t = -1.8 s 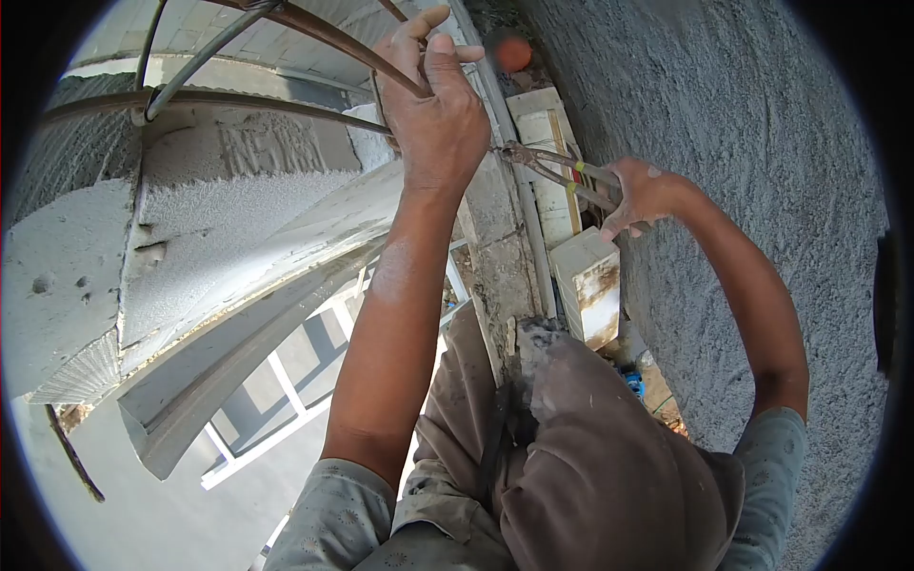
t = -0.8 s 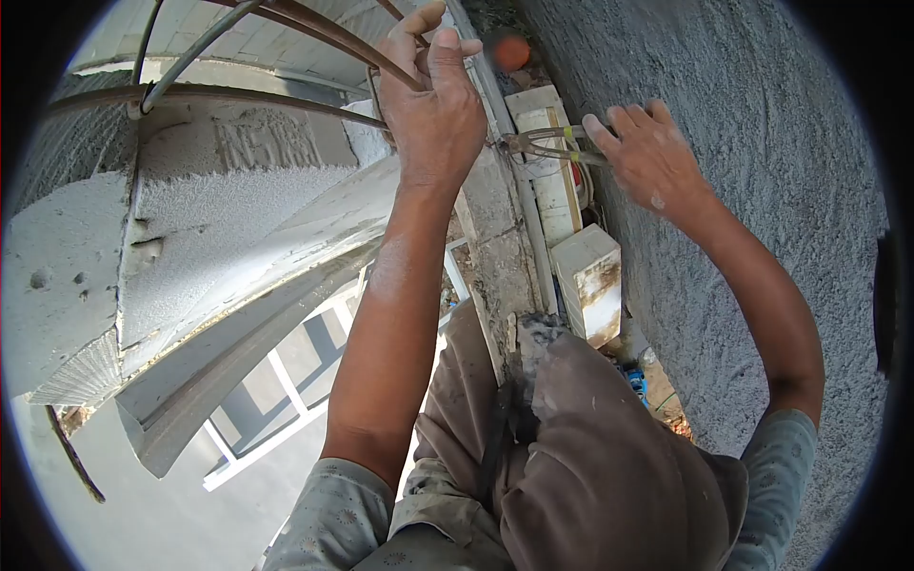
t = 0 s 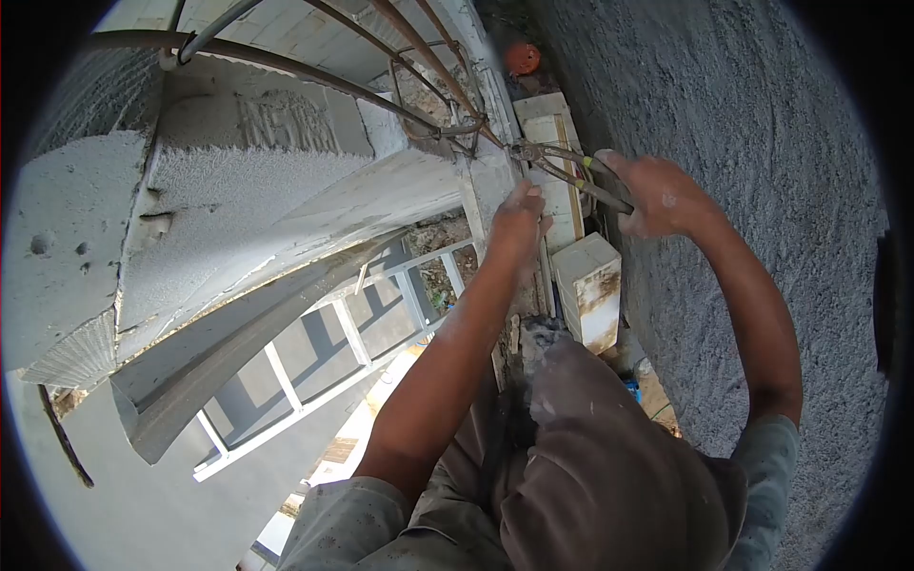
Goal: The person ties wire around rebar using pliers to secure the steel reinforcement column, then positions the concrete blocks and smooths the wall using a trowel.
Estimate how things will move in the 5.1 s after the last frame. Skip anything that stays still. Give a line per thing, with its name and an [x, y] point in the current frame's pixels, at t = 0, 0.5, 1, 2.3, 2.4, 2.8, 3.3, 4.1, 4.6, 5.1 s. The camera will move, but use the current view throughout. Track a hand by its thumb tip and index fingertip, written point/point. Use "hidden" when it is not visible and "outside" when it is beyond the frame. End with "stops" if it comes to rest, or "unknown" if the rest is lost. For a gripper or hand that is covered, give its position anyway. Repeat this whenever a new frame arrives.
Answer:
steel pliers with yellow-banded handles: [574, 170] [576, 183] [605, 197] [545, 270] stops
short piece of tie wire: hidden hidden [517, 162] [529, 216] [555, 213] [591, 187] [580, 160] [572, 165] [565, 134] [525, 129]
left hand: [531, 185]/[528, 182] [529, 148]/[558, 156] [502, 155]/[518, 153] [516, 218]/[532, 227] [548, 213]/[563, 222] [603, 211]/[609, 227] [575, 146]/[572, 158] [565, 140]/[565, 149] [493, 146]/[499, 150] [458, 127]/[470, 112]
right hand: [630, 217]/[611, 165] [600, 208]/[604, 220] [631, 239]/[632, 229] [540, 242]/[544, 215] [552, 213]/[539, 209] [591, 154]/[574, 163] [582, 158]/[578, 151] [582, 184]/[578, 185] [579, 141]/[572, 137] [548, 132]/[546, 131]

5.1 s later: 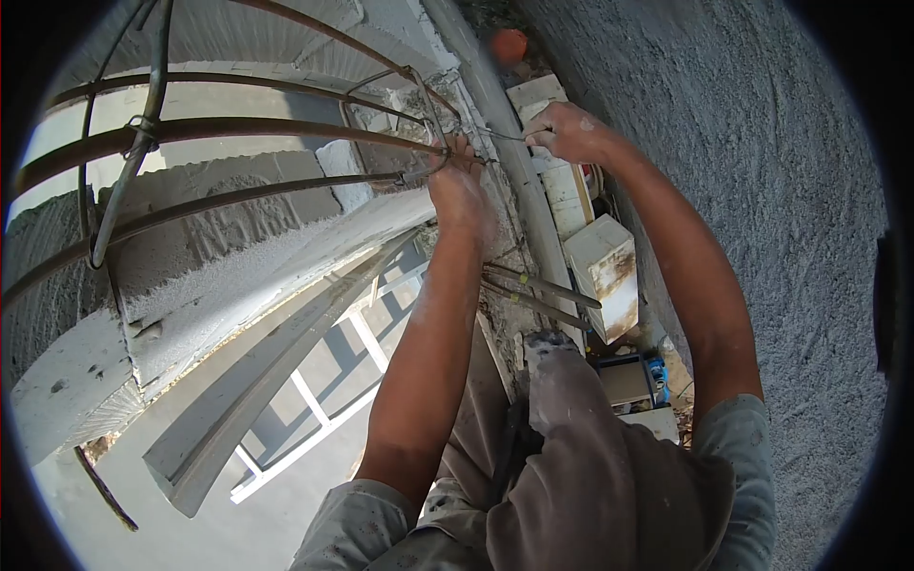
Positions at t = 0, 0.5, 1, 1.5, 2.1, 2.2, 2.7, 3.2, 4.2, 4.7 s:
short piece of tie wire: [507, 137] [510, 139] [499, 158] [473, 126] [463, 113] [460, 111] [466, 118] [469, 114] stops
left hand: [433, 151]/[445, 131] [422, 135]/[459, 131] [422, 133]/[460, 133] [410, 128]/[447, 127] [413, 116]/[442, 101] [414, 113]/[444, 99] [416, 113]/[439, 102] [422, 111]/[442, 108] stops
right hand: [532, 138]/[530, 136] [533, 141]/[536, 143] [517, 158]/[520, 170] [478, 125]/[487, 135] [488, 126]/[451, 89] [489, 120]/[441, 94] [491, 113]/[473, 98] [491, 118]/[492, 114] [480, 99]/[479, 88] [475, 89]/[490, 93]

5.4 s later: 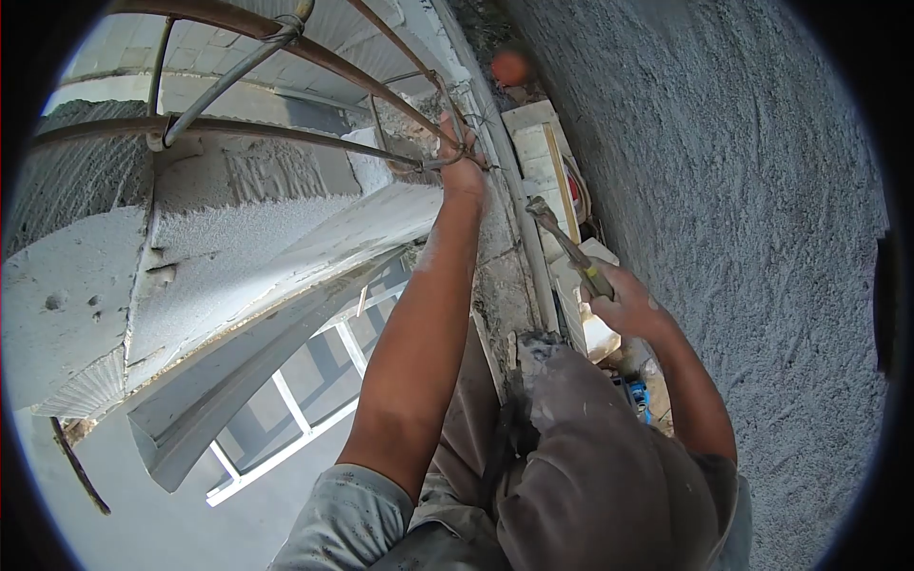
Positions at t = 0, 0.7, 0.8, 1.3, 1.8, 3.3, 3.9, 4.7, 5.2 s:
steel pliers with yellow-banded handles: [574, 251] [538, 135] [537, 128] [545, 114] [536, 129] [530, 120] [532, 118] stops
right hand: [590, 301]/[575, 263] [567, 160]/[544, 125] [570, 154]/[543, 119] [580, 134]/[543, 100] [570, 148]/[536, 115] [570, 145]/[558, 120] [571, 134]/[544, 111] [578, 116]/[520, 96] [576, 125]/[532, 107]

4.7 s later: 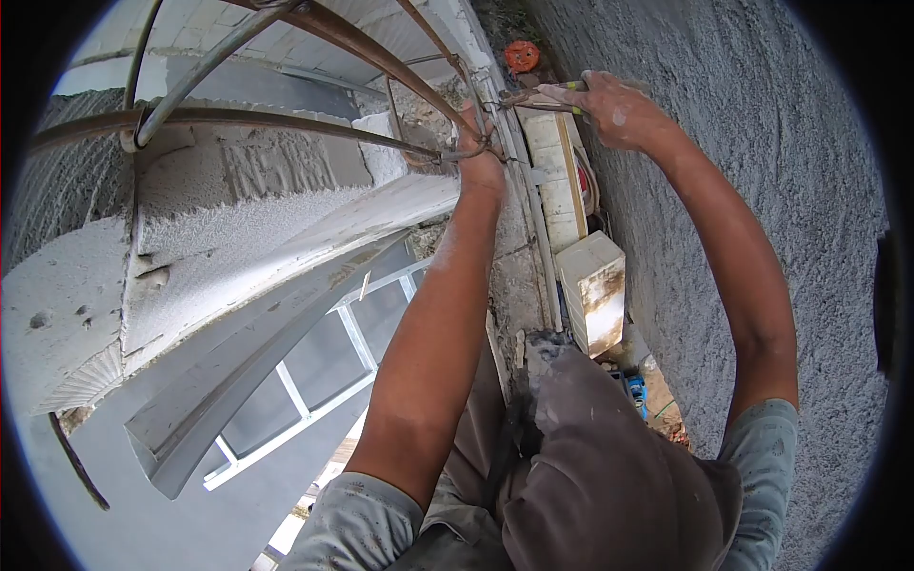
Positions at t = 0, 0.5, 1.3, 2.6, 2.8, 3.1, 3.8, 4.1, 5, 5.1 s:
steel pliers with yellow-banded handles: [553, 98] [551, 104] [553, 141] [562, 126] [563, 115] [560, 99] [568, 120] [559, 119] [559, 111] [557, 105]
rusty rebar column cage: [288, 51] [288, 51] [288, 51] [288, 51] [288, 51] [288, 51] [288, 51] [288, 51] outside outside
left hand: [463, 102]/[470, 103] [465, 103]/[473, 102] [467, 104]/[475, 95] [540, 253]/[515, 217] [539, 255]/[512, 218] [539, 256]/[513, 219] [540, 249]/[513, 204] unknown
right hand: [602, 112]/[544, 87] [600, 122]/[555, 99] [565, 185]/[572, 167] [582, 158]/[603, 164] [607, 147]/[600, 112] [604, 100]/[584, 67] [598, 146]/[615, 145] [598, 140]/[607, 139] [621, 134]/[599, 99] [614, 110]/[595, 73]

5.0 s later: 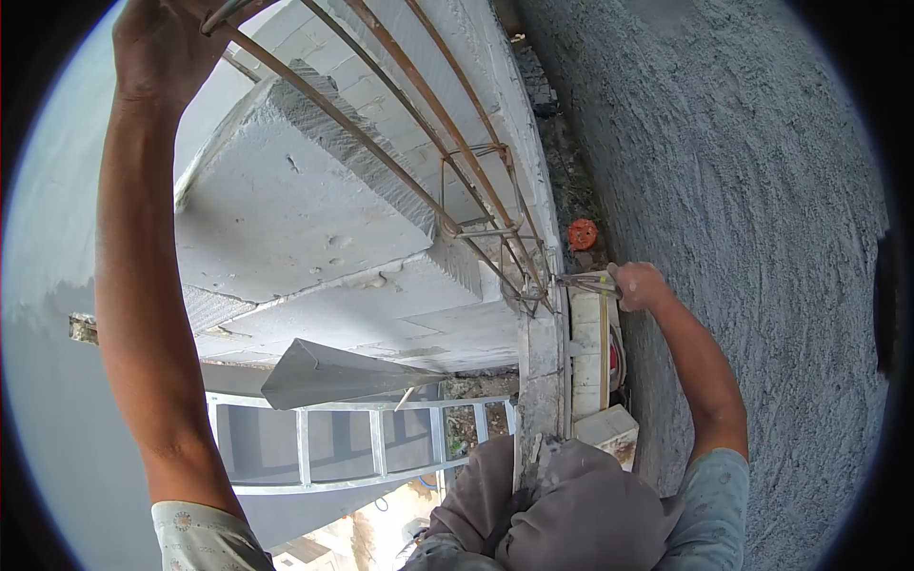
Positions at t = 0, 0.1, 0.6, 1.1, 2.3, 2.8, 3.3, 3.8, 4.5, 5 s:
steel pliers with yellow-banded handles: [593, 283] [591, 278] [594, 291] [597, 300] [648, 460] hidden hidden hidden hidden hidden
rusty rebar column cage: [421, 136] [421, 126] [453, 152] [418, 90] [458, 34] [431, 14] [412, 8] [403, 41] [437, 53] [475, 116]
right hand: [629, 300]/[619, 276] [626, 282]/[617, 258] [616, 309]/[616, 307] [620, 327]/[619, 321] [635, 493]/[632, 460] [645, 459]/[653, 435] [646, 458]/[657, 435] [643, 465]/[656, 445] [640, 475]/[656, 458] [645, 474]/[661, 457]

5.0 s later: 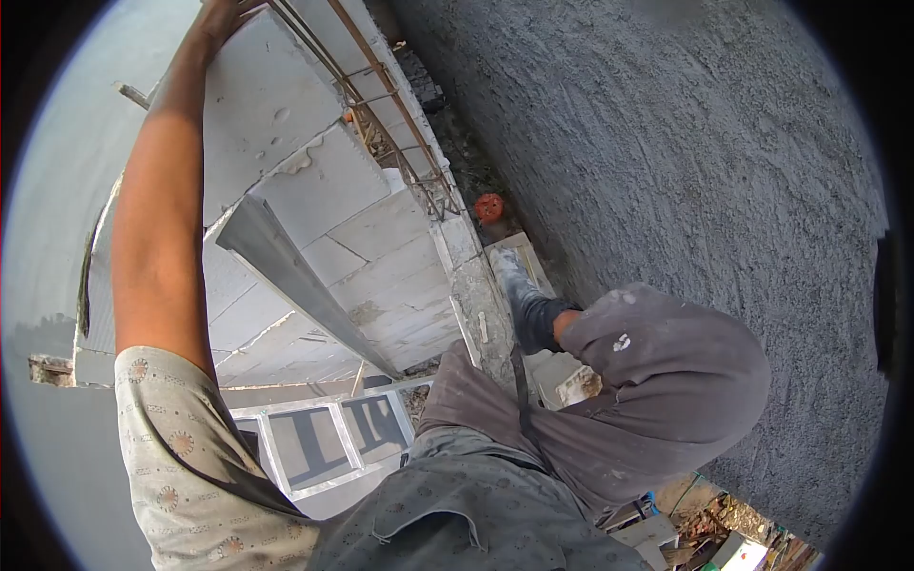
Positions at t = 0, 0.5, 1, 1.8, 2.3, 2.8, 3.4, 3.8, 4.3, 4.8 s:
steel pliers with yellow-banded handles: hidden hidden [780, 276] outside hidden outside outside outside outside outside
rusty rebar column cage: [364, 86] [318, 21] [302, 7] outside outside outside outside outside stops
right hand: [604, 333]/[612, 314] [615, 362]/[624, 343] [760, 297]/[762, 291] outside unknown

